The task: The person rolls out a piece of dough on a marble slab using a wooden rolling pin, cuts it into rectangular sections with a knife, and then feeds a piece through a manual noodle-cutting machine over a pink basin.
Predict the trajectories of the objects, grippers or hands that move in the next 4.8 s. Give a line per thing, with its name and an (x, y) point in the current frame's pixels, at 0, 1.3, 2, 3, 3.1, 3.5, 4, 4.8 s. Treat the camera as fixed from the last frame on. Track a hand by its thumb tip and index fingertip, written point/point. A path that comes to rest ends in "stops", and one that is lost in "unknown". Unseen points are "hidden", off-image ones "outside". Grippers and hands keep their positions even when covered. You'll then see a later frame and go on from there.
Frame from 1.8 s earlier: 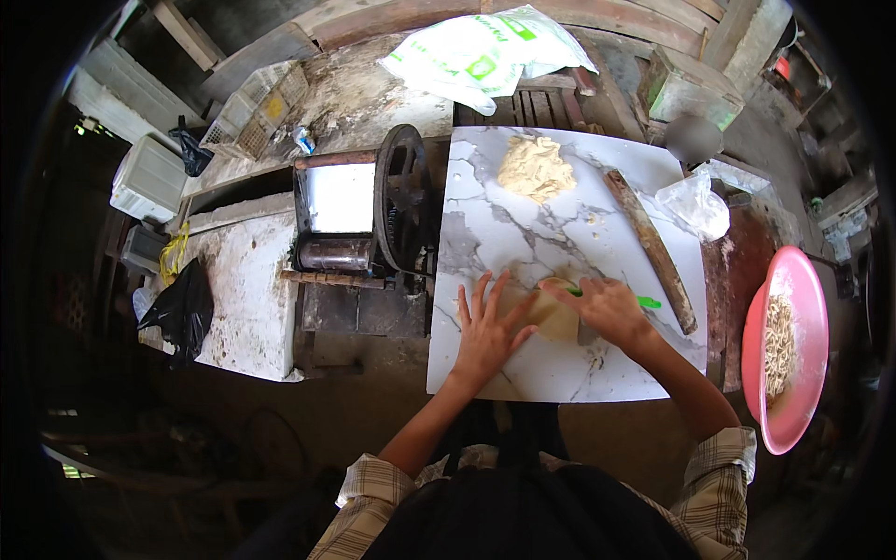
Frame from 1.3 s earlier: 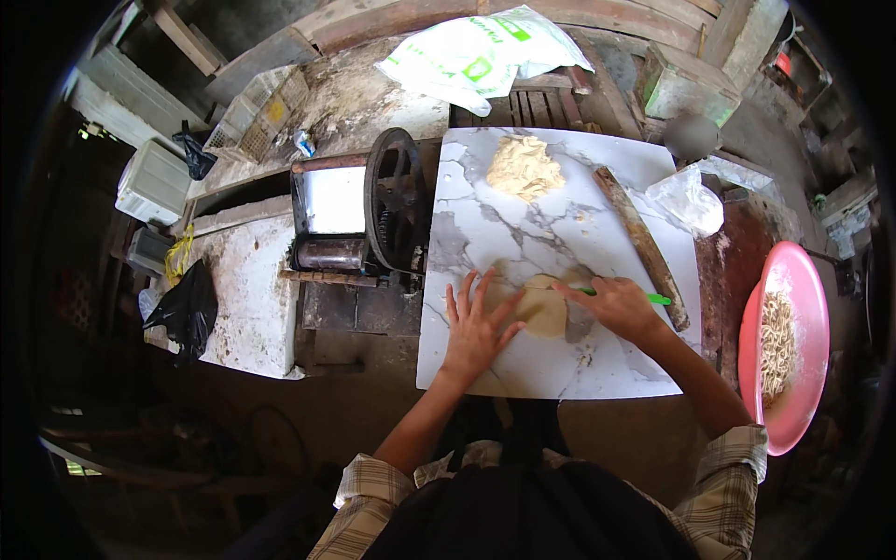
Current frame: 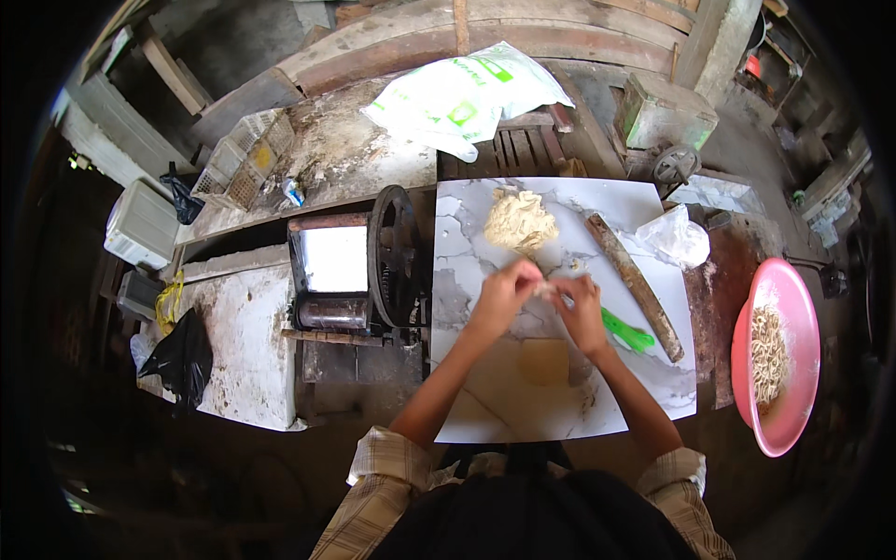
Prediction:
green-handled knife: (609, 321) (592, 348) (575, 374) (565, 418) (566, 431) (614, 352) stops
thin dough strip: hidden hidden hidden (564, 355) (562, 357) (563, 352) (575, 331) (570, 353)
left hand: (538, 284)/(535, 275) (550, 344)/(549, 335) (557, 334)/(552, 324) (558, 339)/(556, 332) (555, 339)/(555, 333) (556, 351)/(561, 343) (584, 326)/(584, 315) (568, 345)/(568, 339)
right hand: (544, 298)/(549, 285) (596, 362)/(599, 346) (567, 366)/(578, 362) (553, 421)/(565, 414) (557, 432)/(569, 428) (608, 354)/(617, 353) (572, 344)/(579, 323) (568, 361)/(579, 351)

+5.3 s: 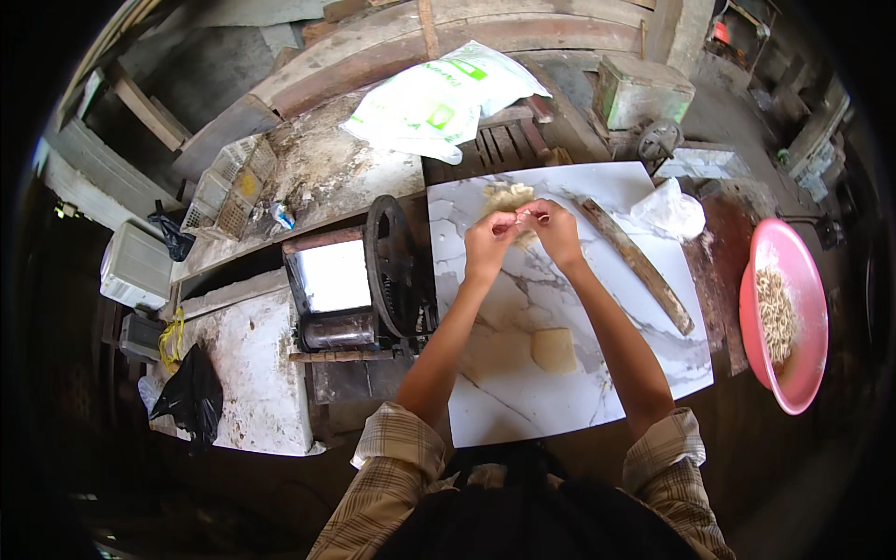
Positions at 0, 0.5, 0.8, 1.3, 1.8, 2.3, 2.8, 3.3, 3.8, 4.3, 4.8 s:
green-handled knife: (624, 337) (624, 337) (624, 337) (610, 333) (560, 363) (549, 365) (547, 382) (592, 395) (623, 336) stops
thin dough strip: hidden hidden hidden hidden hidden hidden hidden hidden (533, 338) (523, 226) (534, 225)
left hand: (524, 226)/(516, 218) (517, 222)/(494, 214) (537, 322)/(532, 294) (553, 377)/(533, 337) (533, 359)/(522, 328) (534, 360)/(536, 331) (534, 362)/(535, 333) (533, 350)/(528, 326) (536, 348)/(530, 341) (519, 227)/(514, 221) (522, 231)/(503, 211)
right hand: (520, 217)/(522, 211) (524, 215)/(552, 196) (612, 309)/(625, 291) (609, 327)/(609, 315) (553, 353)/(548, 318) (540, 358)/(551, 321) (546, 381)/(555, 339) (589, 394)/(592, 357) (608, 313)/(608, 287) (524, 228)/(527, 222) (540, 228)/(565, 218)

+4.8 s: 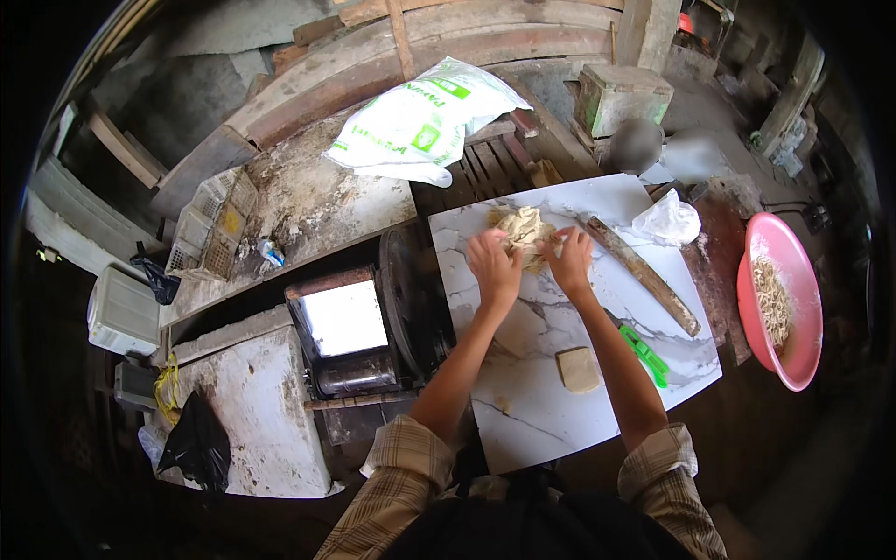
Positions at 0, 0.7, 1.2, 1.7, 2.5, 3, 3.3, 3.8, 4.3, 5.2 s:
green-handled knife: (631, 342) (629, 342) (629, 376) (623, 374) (642, 365) (624, 322) (632, 336) stops
thin dough strip: hidden hidden hidden hidden hidden (565, 377) (576, 376) (567, 353) (527, 251) hidden
left hand: (522, 252)/(502, 235) (600, 390)/(572, 360) (598, 399)/(563, 383) (597, 399)/(561, 383) (592, 397)/(560, 381) (564, 380)/(561, 372) (566, 379)/(566, 375) (564, 368)/(561, 361) (524, 259)/(518, 253) (557, 371)/(553, 346)
right hand: (538, 247)/(561, 234) (626, 346)/(626, 326) (608, 371)/(579, 369) (607, 367)/(575, 367) (637, 351)/(614, 351) (612, 321)/(603, 302) (581, 383)/(580, 372) (576, 348)/(577, 345) (528, 252)/(533, 243) (570, 363)/(568, 341)

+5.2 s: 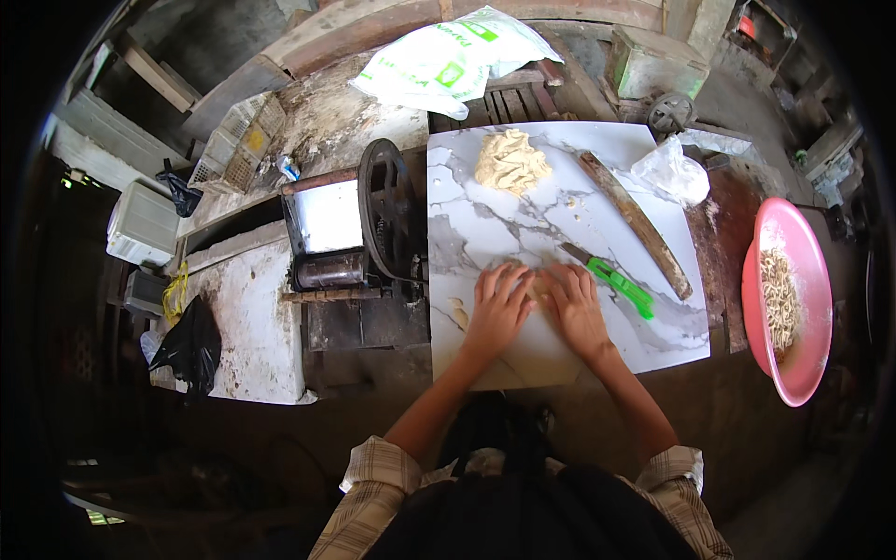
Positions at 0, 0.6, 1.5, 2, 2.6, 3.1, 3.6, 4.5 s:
flat dough sheet: (538, 291) (538, 292) (545, 300) (692, 303) (821, 325) (837, 250) (840, 205) (831, 204)
noodle cutter crank handle: hidden hidden hidden hidden hidden hidden (845, 220) (811, 197)
left hand: (531, 303)/(530, 275) (534, 292)/(533, 275) (541, 299)/(536, 291) (680, 293)/(682, 281) (824, 324)/(829, 316) (839, 249)/(845, 251) (837, 203)/(843, 203) (830, 204)/(836, 202)
right hand: (547, 299)/(547, 274) (547, 291)/(545, 274) (556, 301)/(556, 287) (701, 312)/(701, 270) (815, 337)/(827, 309) (831, 263)/(840, 237) (845, 231)/(847, 215) (810, 197)/(812, 189)

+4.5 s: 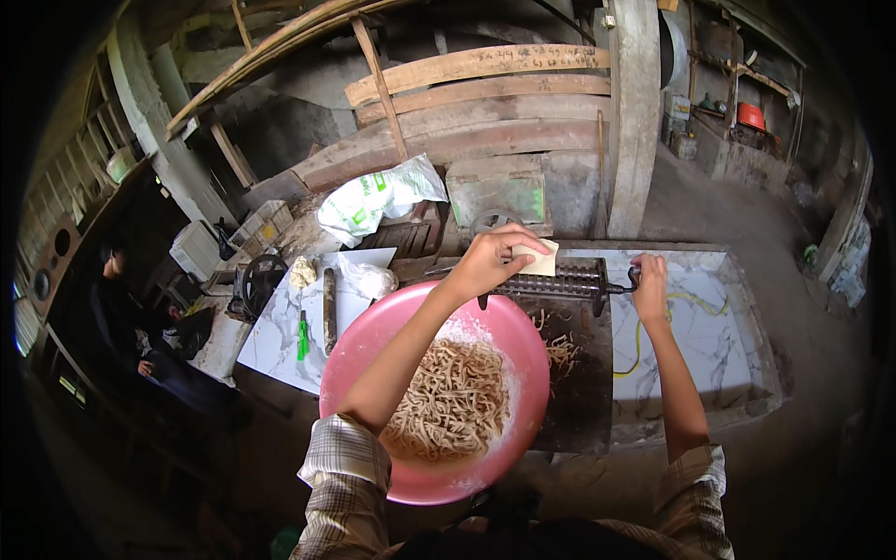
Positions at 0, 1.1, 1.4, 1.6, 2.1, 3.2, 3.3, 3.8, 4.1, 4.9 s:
noodle cutter crank handle: (636, 274) (684, 245) (652, 243) (646, 302) (680, 352) (640, 342) stops
handful of noodle strands: hidden hidden hidden (541, 304) (540, 306) (532, 318) (526, 333) (457, 353) (430, 351) (436, 359)
left hand: (529, 258)/(545, 250) (519, 294)/(539, 286) (514, 286)/(534, 277) (514, 285)/(535, 275) (518, 283)/(535, 269) (524, 302)/(529, 303) (516, 315)/(520, 318) (447, 329)/(468, 326) (423, 349)/(428, 335) (424, 349)/(428, 346)
right hand: (639, 276)/(637, 262) (690, 225)/(692, 232) (652, 236)/(656, 236) (640, 305)/(644, 306) (683, 345)/(685, 350) (639, 347)/(644, 342) (639, 351)/(645, 341) (481, 365)/(462, 368) (437, 357)/(435, 345) (454, 353)/(448, 353)

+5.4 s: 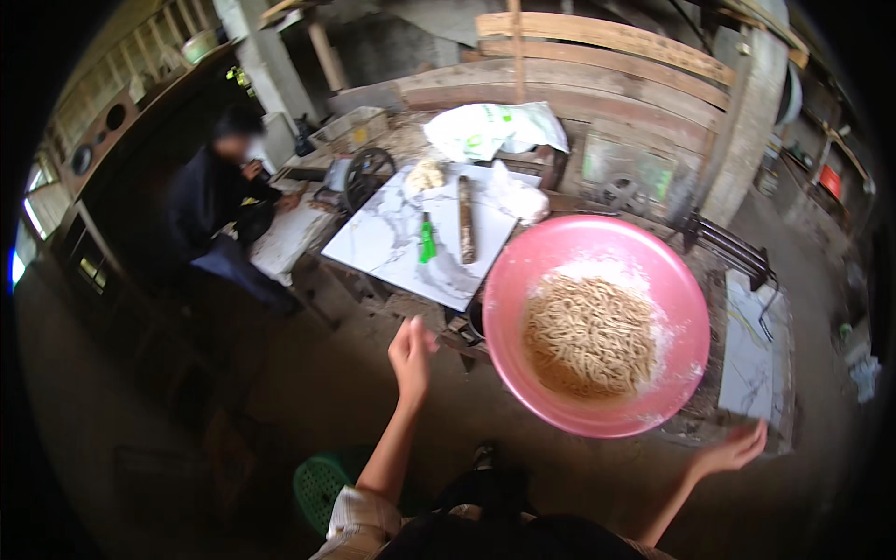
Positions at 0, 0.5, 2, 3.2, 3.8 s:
left hand: (418, 323)/(430, 339) (359, 490)/(372, 496) (398, 206)/(399, 199) (433, 182)/(437, 175) (439, 194)/(439, 176)
right hand: (749, 426)/(751, 414) (584, 484)/(580, 491) (433, 208)/(449, 196) (445, 201)/(457, 200) (437, 201)/(453, 201)

